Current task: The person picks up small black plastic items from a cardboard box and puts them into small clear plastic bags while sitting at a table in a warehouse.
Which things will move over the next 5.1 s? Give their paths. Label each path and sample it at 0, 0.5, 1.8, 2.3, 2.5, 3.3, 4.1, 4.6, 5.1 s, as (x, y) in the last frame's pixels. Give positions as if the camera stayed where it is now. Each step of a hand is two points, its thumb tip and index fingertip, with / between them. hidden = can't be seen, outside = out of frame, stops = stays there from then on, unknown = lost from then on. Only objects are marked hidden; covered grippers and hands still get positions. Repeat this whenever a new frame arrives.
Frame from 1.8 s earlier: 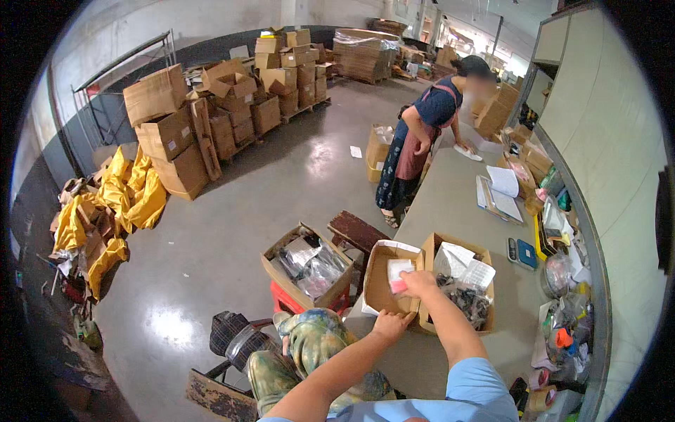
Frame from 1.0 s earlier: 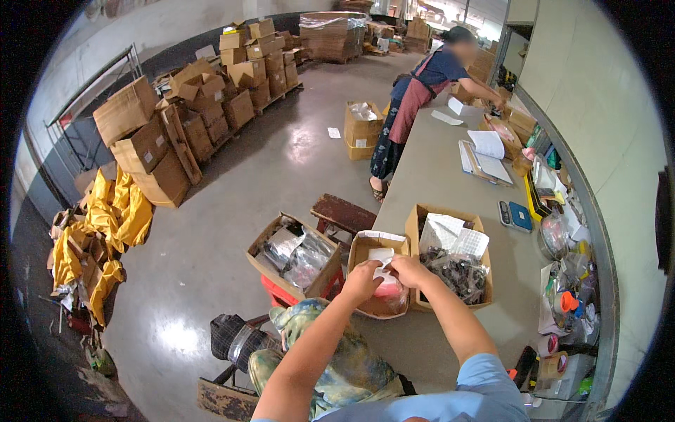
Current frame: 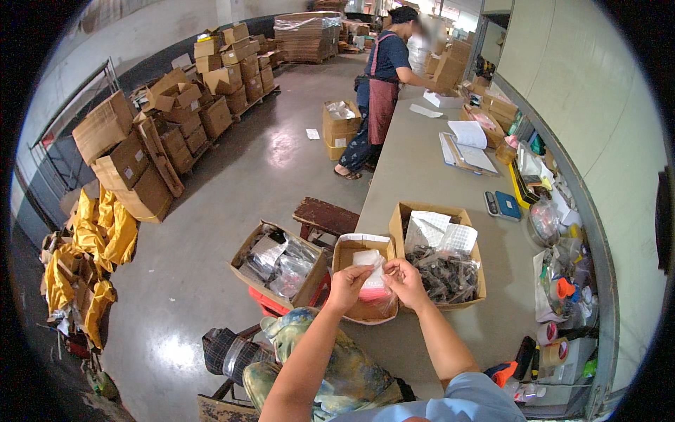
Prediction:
small clear zip bag: (377, 281) (374, 290) (380, 295) (381, 295) (384, 297) (372, 307) (366, 319) (367, 317) (381, 297)
small black plastic item: hidden hidden hidden (432, 224) (424, 235) (377, 295) (365, 327) (366, 322) (382, 297)
left hand: (371, 273)/(371, 269) (374, 281)/(367, 278) (378, 289)/(372, 268) (383, 289)/(374, 265) (385, 291)/(376, 266) (385, 313)/(390, 278) (379, 317)/(393, 283) (371, 305)/(376, 259) (377, 280)/(382, 281)
right hand: (384, 275)/(386, 268) (381, 287)/(382, 276) (409, 225)/(407, 224) (434, 213)/(431, 215) (418, 262)/(420, 258) (387, 283)/(389, 284) (378, 302)/(375, 299) (377, 311)/(380, 301) (389, 288)/(393, 283)

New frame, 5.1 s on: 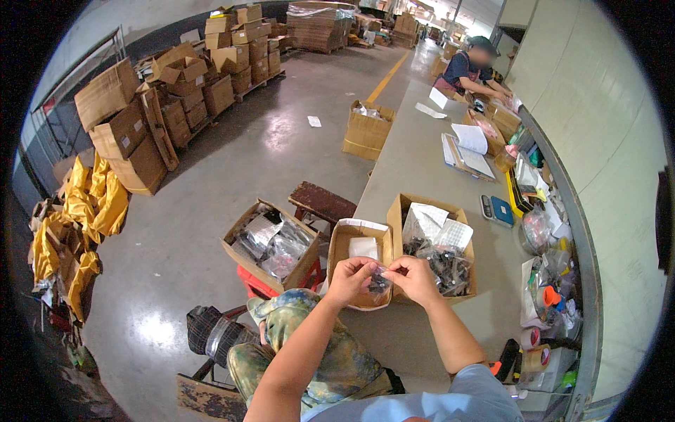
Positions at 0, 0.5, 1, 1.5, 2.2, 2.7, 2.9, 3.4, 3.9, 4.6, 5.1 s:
small clear zip bag: (377, 283) (376, 285) (382, 279) (495, 252) hidden hidden hidden hidden hidden hidden hidden
small black plastic item: (378, 283) (375, 286) (382, 282) (492, 256) hidden hidden hidden hidden hidden hidden hidden
small black plastic item: hidden hidden hidden hidden hidden hidden hidden hidden hidden (421, 247) (444, 243)
left hand: (374, 265)/(378, 267) (375, 269)/(375, 272) (365, 259)/(368, 262) (354, 279)/(354, 275) (367, 258)/(366, 258) (372, 251)/(373, 252) (374, 252)/(371, 254) (375, 256)/(374, 257) (375, 257)/(372, 259) (374, 259)/(372, 258) (379, 264)/(373, 261)
right hand: (386, 275)/(390, 270) (379, 276)/(383, 275) (403, 276)/(407, 277) (500, 249)/(502, 252) (404, 221)/(401, 220) (404, 220)/(405, 219) (424, 210)/(426, 208) (430, 238)/(431, 239) (416, 267)/(417, 256) (422, 247)/(423, 243) (443, 225)/(444, 228)

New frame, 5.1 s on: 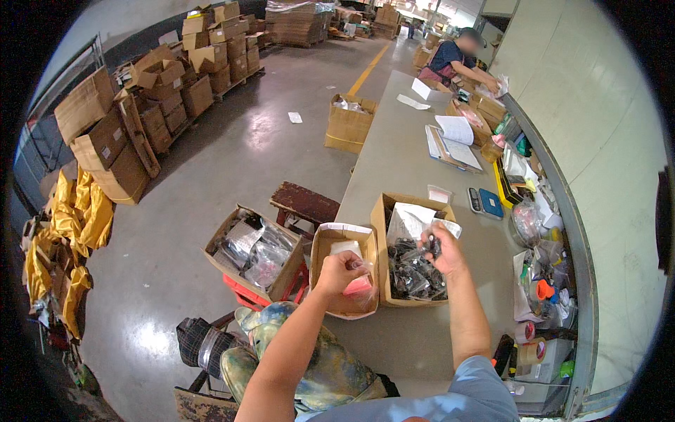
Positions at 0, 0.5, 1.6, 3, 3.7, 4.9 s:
small clear zip bag: (360, 282) (360, 290) (361, 288) (359, 279) hidden (341, 285)
small black plastic item: (432, 246) (373, 280) (361, 275) hidden hidden (340, 288)
empty clear plastic bag: hidden hidden hidden (375, 178) (381, 187) (350, 260)
left hand: (365, 270)/(359, 267) (368, 278)/(364, 259) (375, 289)/(380, 269) (366, 277)/(367, 256) (369, 295)/(359, 273) (354, 280)/(351, 260)
right hand: (431, 228)/(433, 231) (379, 285)/(361, 274) (365, 267)/(365, 265) (363, 242)/(360, 240) (367, 192)/(380, 179) (359, 255)/(348, 247)

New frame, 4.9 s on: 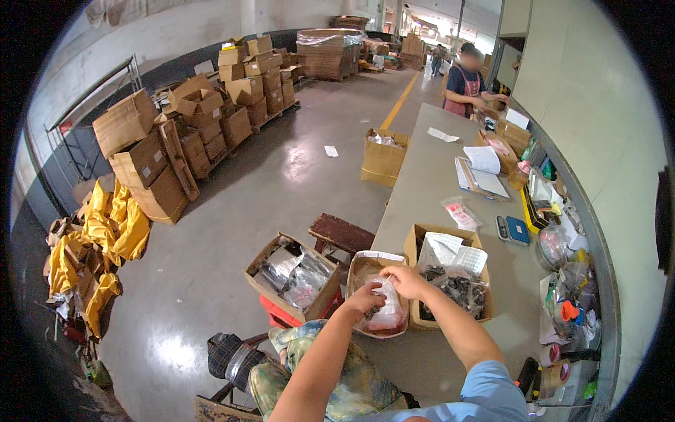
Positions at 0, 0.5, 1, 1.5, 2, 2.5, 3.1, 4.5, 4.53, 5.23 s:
small clear zip bag: (372, 308) (378, 308) (375, 309) (386, 294) (387, 295) (385, 295) (380, 291) (382, 295) (383, 295) (511, 289)
small black plastic item: (371, 311) (376, 309) (373, 310) (387, 296) (389, 296) (386, 297) (378, 291) (380, 296) (381, 295) (511, 292)
left hand: (385, 303)/(383, 286) (386, 296)/(387, 275) (389, 288)/(388, 273) (388, 282)/(392, 285) (386, 279)/(389, 280) (385, 279)/(384, 279) (377, 274)/(378, 277) (376, 274)/(377, 278) (376, 274)/(378, 279) (377, 262)/(377, 261)
right hand: (391, 280)/(381, 273) (386, 302)/(385, 294) (385, 307)/(386, 299) (394, 286)/(398, 283) (391, 285)/(398, 282) (392, 286)/(395, 283) (399, 288)/(403, 284) (409, 289)/(412, 286) (410, 289)/(414, 286) (459, 282)/(463, 278)

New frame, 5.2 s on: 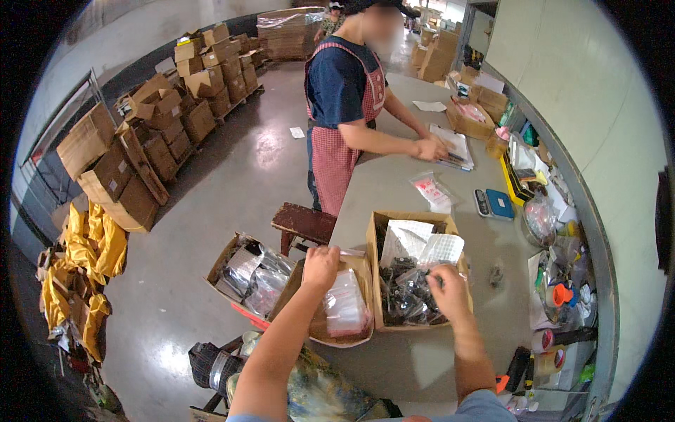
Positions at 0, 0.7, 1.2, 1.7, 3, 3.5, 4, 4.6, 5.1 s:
small clear zip bag: hidden (349, 301) (349, 310) (351, 311) (357, 311) (351, 316) (346, 322) (342, 329) (351, 305)
small black plastic item: hidden hidden hidden hidden (417, 277) (356, 305) (351, 310) (340, 334) (351, 308)
left hand: (335, 259)/(336, 257) (342, 289)/(341, 296) (348, 299)/(346, 293) (351, 307)/(349, 278) (362, 303)/(355, 286) (363, 324)/(370, 298) (359, 330)/(372, 302) (347, 322)/(364, 292) (356, 296)/(360, 290)
right hand: (430, 279)/(434, 274) (361, 302)/(361, 293) (359, 305)/(356, 293) (351, 328)/(350, 313) (416, 280)/(416, 272) (369, 290)/(371, 289) (357, 304)/(348, 288) (350, 315)/(346, 309) (364, 302)/(370, 298)

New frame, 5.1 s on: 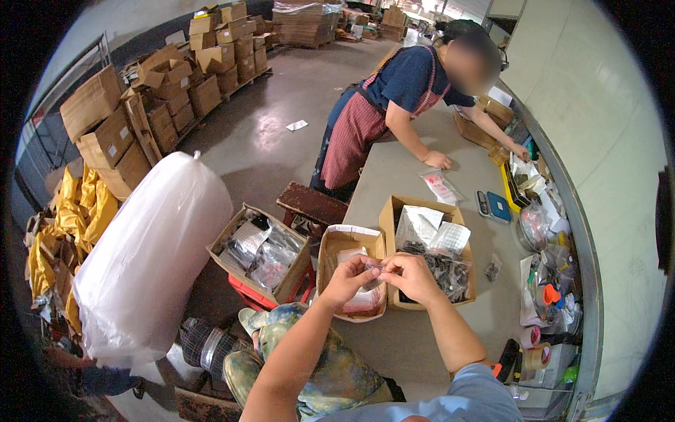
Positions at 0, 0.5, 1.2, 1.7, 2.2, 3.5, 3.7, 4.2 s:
small clear zip bag: (370, 279) (376, 282) (373, 284) hidden hidden (374, 287) (385, 288) (490, 253)
small black plastic item: (370, 282) (377, 285) hidden hidden hidden (373, 287) (385, 290) (490, 257)
left hand: (376, 270)/(379, 265) (371, 267)/(371, 265) (370, 271)/(370, 270) (364, 294)/(361, 281) (362, 275)/(363, 271) (368, 275)/(368, 276) (371, 276)/(370, 277) (323, 259)/(320, 249)
right hand: (383, 276)/(389, 273) (379, 274)/(388, 274) (377, 276)/(379, 273) (372, 273)/(375, 270) (381, 276)/(383, 267) (396, 282)/(396, 279) (409, 284)/(411, 284) (483, 258)/(485, 260)

